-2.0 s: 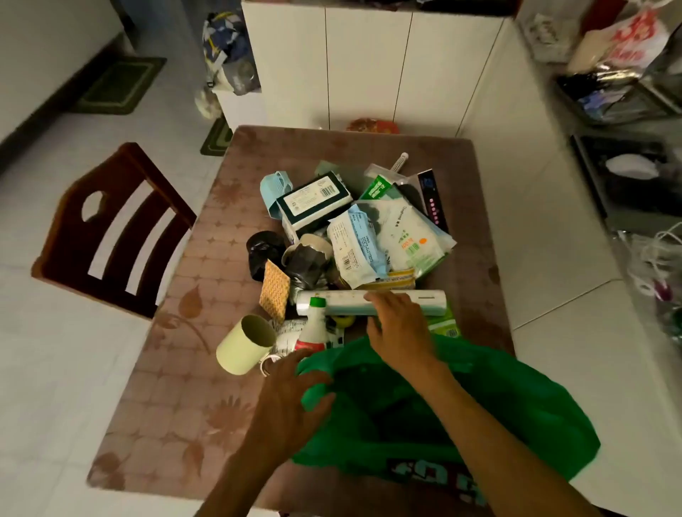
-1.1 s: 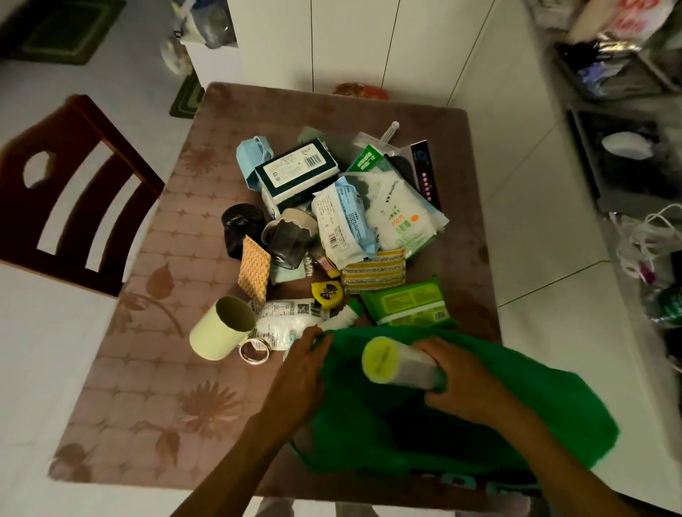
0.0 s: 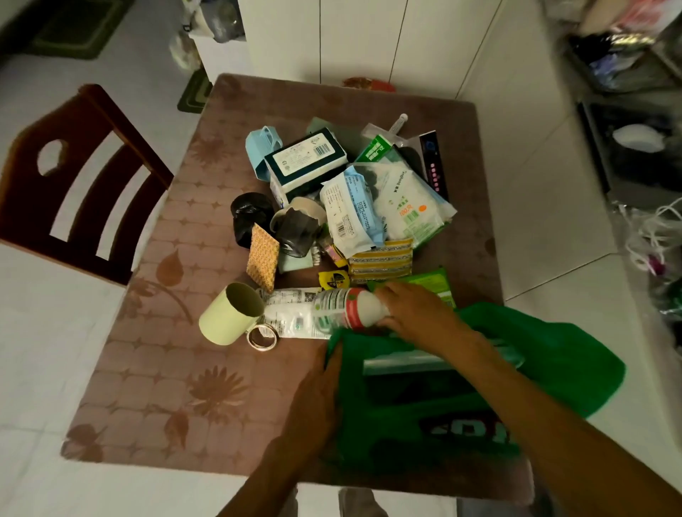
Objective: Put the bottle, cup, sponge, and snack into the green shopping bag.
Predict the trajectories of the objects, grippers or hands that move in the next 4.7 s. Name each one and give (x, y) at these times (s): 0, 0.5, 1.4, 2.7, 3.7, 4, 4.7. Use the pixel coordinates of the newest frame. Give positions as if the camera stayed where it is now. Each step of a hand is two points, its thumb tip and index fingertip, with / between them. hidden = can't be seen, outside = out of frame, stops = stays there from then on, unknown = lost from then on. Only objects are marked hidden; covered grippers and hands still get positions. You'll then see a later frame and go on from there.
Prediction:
green shopping bag: (458, 389) (458, 385) (428, 376) (417, 382) (402, 399) (392, 389) (400, 390)
white bottle with green cap and red label: (350, 309) (400, 409) (349, 360) stops
pale green cup: (230, 313) (230, 313) (239, 302) (437, 401) stops
green tissue pack with white stripe: (426, 287) (426, 287) (426, 287) (426, 287) (451, 322) (344, 388) (331, 414)
left hand: (354, 387)/(344, 333) (340, 398)/(350, 333) (262, 319)/(234, 292) (353, 342)/(346, 327) (365, 450)/(352, 415) (312, 468)/(311, 453) (331, 389)/(334, 384)
right hand: (379, 322)/(377, 294) (411, 413)/(405, 383) (401, 423)/(395, 404) (436, 329)/(440, 335) (432, 370)/(442, 304) (362, 426)/(365, 379) (355, 421)/(346, 386)

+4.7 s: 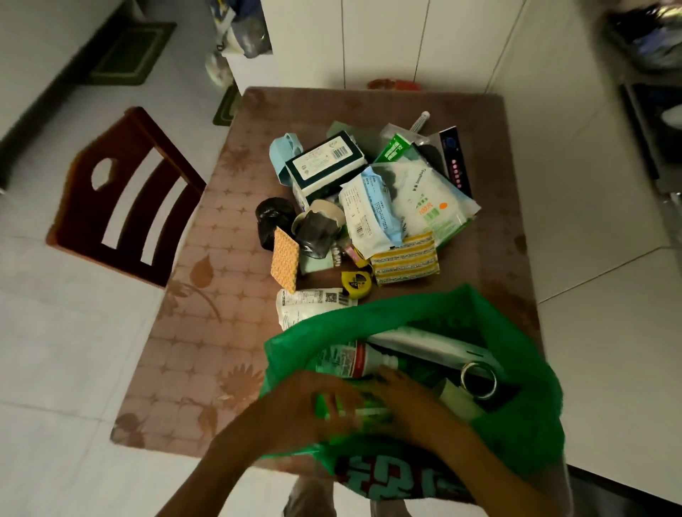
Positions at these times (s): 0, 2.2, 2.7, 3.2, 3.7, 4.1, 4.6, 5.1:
green shopping bag: (416, 389) (401, 383) (409, 392) (410, 392) (390, 395) (410, 387) (417, 387) (425, 394)
green tissue pack with white stripe: (346, 410) (352, 398) stops
orange woven sponge: (285, 260) (301, 258) (456, 342) (386, 338) (391, 325) stops
yellow striped sponge: (405, 259) (405, 259) (405, 259) (405, 259) (415, 263) (462, 373) (454, 362) (462, 367)
left hand: (344, 385)/(347, 381) (333, 292)/(326, 278) (362, 304)/(369, 293) (361, 307)/(362, 304) (379, 318)/(377, 302) (396, 285)/(397, 283) (374, 278)/(366, 279) (357, 277)/(355, 266)
right hand: (373, 420)/(364, 384) (428, 359)/(438, 320) (451, 352)/(447, 328) (402, 340)/(388, 313) (429, 273)/(435, 267) (487, 401)/(476, 380) (483, 377)/(465, 349) (516, 415)/(512, 336)

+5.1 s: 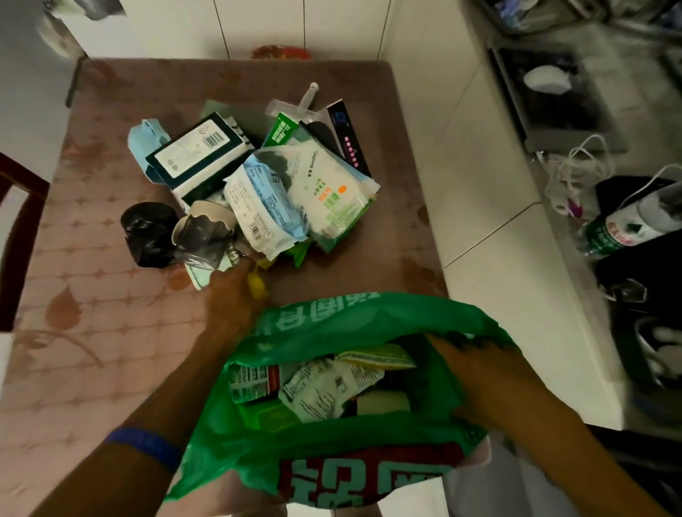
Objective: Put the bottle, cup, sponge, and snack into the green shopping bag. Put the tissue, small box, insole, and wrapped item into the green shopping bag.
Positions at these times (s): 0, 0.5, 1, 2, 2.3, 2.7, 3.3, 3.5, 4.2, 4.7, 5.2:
green shopping bag: (346, 400) (345, 403) (337, 392) (342, 379) (339, 372) (324, 365) (321, 380) (335, 371) stops
yellow striped sponge: (377, 357) (377, 357) (377, 357) (377, 357) (377, 357) (377, 361) (420, 375) stops
yellow tape measure: (257, 285) (407, 359) (419, 376) (419, 376) (419, 376) hidden hidden hidden hidden hidden hidden
blue and white wipes pack: (265, 208) (265, 208) (265, 208) (274, 392) (257, 382) (265, 367) stops
beige and smoky gray cup: (204, 235) (204, 235) (204, 235) (204, 235) (204, 235) (209, 227) (376, 334) (369, 324) (358, 336) (365, 341) (386, 351)
clear pale green round container: (205, 273) (205, 273) (205, 273) (205, 273) (205, 273) (205, 273) (205, 273) (205, 273) (225, 263) (258, 277) (342, 351)
left hand: (260, 283)/(257, 271) (425, 384)/(411, 351) (254, 369)/(251, 334) (249, 346)/(248, 275) (231, 302)/(225, 247) (231, 247)/(192, 211) (337, 358)/(349, 344) (330, 359)/(348, 341) (227, 281)/(219, 241) (280, 325)/(260, 261) (225, 317)/(203, 293)
right hand: (432, 398)/(420, 319) (439, 410)/(427, 321) (345, 291)/(346, 263) (298, 423)/(276, 371) (284, 404)/(264, 347) (355, 374)/(349, 348) (415, 340)/(416, 307) (387, 351)/(388, 301) (359, 357)/(352, 325) (391, 334)/(383, 314) (417, 305)/(422, 294)

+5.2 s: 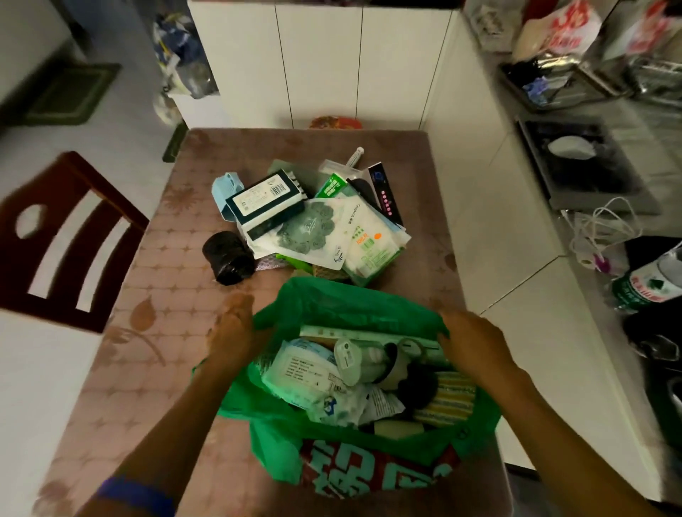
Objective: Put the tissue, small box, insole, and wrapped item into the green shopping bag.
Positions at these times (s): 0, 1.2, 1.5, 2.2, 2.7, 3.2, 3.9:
green shopping bag: (357, 389) (370, 377) (378, 361) (364, 365) (367, 367) (368, 390) (368, 387)
small jar with yellow cap: hidden (304, 265) (329, 315) (337, 317) (337, 317) (337, 317) hidden
packet with dark green flower-shaped mat: (312, 229) (312, 229) (312, 229) (306, 227) (304, 211) (360, 370) (333, 319)
left hand: (270, 329)/(255, 308) (257, 335)/(270, 300) (260, 322)/(283, 279) (274, 317)/(298, 297) (276, 304)/(295, 282) (274, 330)/(308, 294) (277, 302)/(287, 291)
right hand: (435, 335)/(441, 328) (288, 261)/(293, 257) (313, 319)/(314, 301) (336, 260)/(322, 232) (358, 225)/(353, 226) (407, 363)/(404, 368) (449, 303)/(448, 298)

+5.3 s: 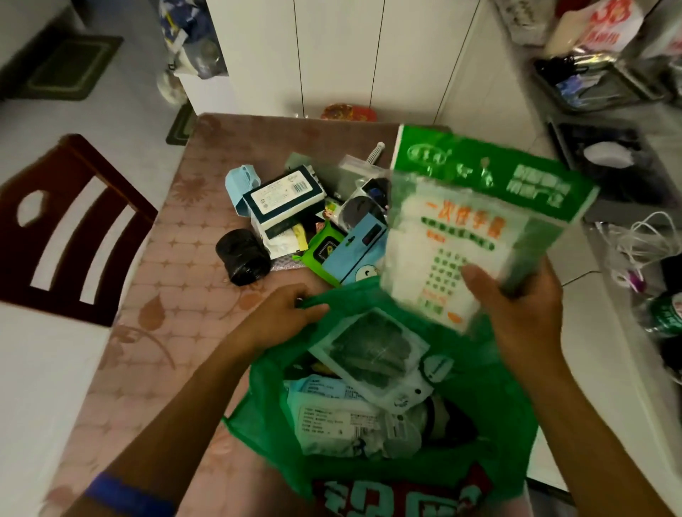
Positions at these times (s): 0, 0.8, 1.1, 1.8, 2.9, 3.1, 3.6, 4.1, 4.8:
green shopping bag: (389, 405) (379, 392) (377, 389) (394, 395) (382, 392) (393, 391) (393, 391) (383, 383) (395, 392)
green and white disposable gloves pack: (469, 229) (342, 389) stops
blue smiley-face packet: (359, 254) (365, 261) (367, 265) (374, 364) (364, 354) stops
brown woven sponge: hidden (347, 297) (347, 297) hidden (366, 251) (365, 336) (371, 324) stops
green wipes pack with black lid: (323, 252) (323, 252) (323, 252) (323, 252) (323, 252) (323, 252) (323, 252) (326, 252) (334, 343)
left hand: (329, 302)/(323, 307) (344, 361)/(325, 363) (330, 344)/(320, 350) (330, 295)/(333, 303) (309, 296)/(305, 302) (328, 300)/(328, 303) (318, 309)/(316, 312) (308, 331)/(304, 331) (314, 303)/(311, 308)
right hand: (453, 285)/(474, 270) (386, 260)/(393, 238) (385, 283)/(407, 241) (417, 380)/(409, 355) (378, 264)/(383, 253) (378, 353)/(379, 339) (358, 264)/(359, 245) (326, 275)/(345, 234) (342, 367)/(331, 319)

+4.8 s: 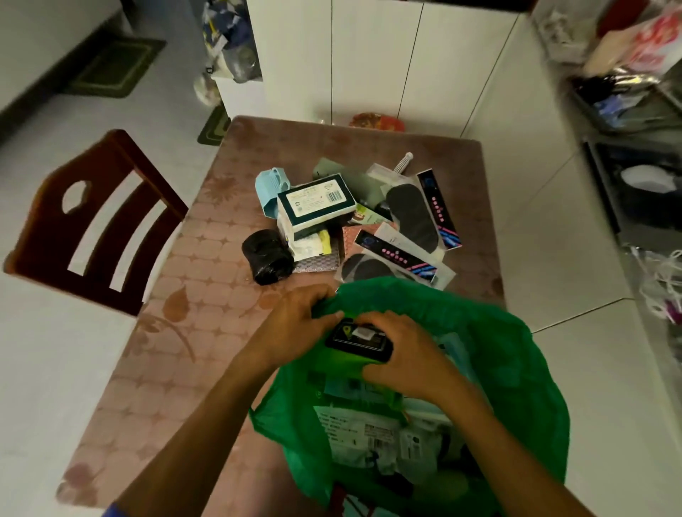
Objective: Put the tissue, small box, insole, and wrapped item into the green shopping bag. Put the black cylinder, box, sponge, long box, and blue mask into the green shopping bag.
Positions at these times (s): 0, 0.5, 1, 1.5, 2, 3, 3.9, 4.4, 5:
green shopping bag: (416, 405) (397, 386) (387, 369) (408, 391) (407, 386) (393, 394) (390, 389) (404, 397) (385, 407)
green wipes pack with black lid: (355, 350) (326, 367) (336, 356) stops
packaged black insoles: (369, 273) (369, 273) (369, 286) (431, 305) (434, 395) (434, 395) (434, 395) (434, 395) hidden
packaged black insoles: (392, 259) (392, 259) (392, 259) (392, 259) (392, 259) (423, 334) (433, 405) stops
white packet with pink round pad: (410, 250) (410, 250) (410, 250) (410, 250) (410, 250) (410, 250) (382, 282) (415, 311) (404, 362)
left hand: (338, 308)/(336, 313) (329, 348)/(330, 340) (341, 312)/(342, 317) (371, 302)/(369, 305) (368, 302)/(367, 302) (359, 286)/(358, 295) (370, 321)/(375, 332) (351, 276)/(357, 286) (313, 308)/(310, 319)
right hand: (362, 374)/(353, 326) (351, 347)/(342, 341) (381, 300)/(396, 267) (461, 315)/(447, 304) (409, 322)/(395, 301) (466, 370)/(476, 364) (404, 296)/(424, 286) (456, 335)/(462, 329) (511, 374)/(517, 327)

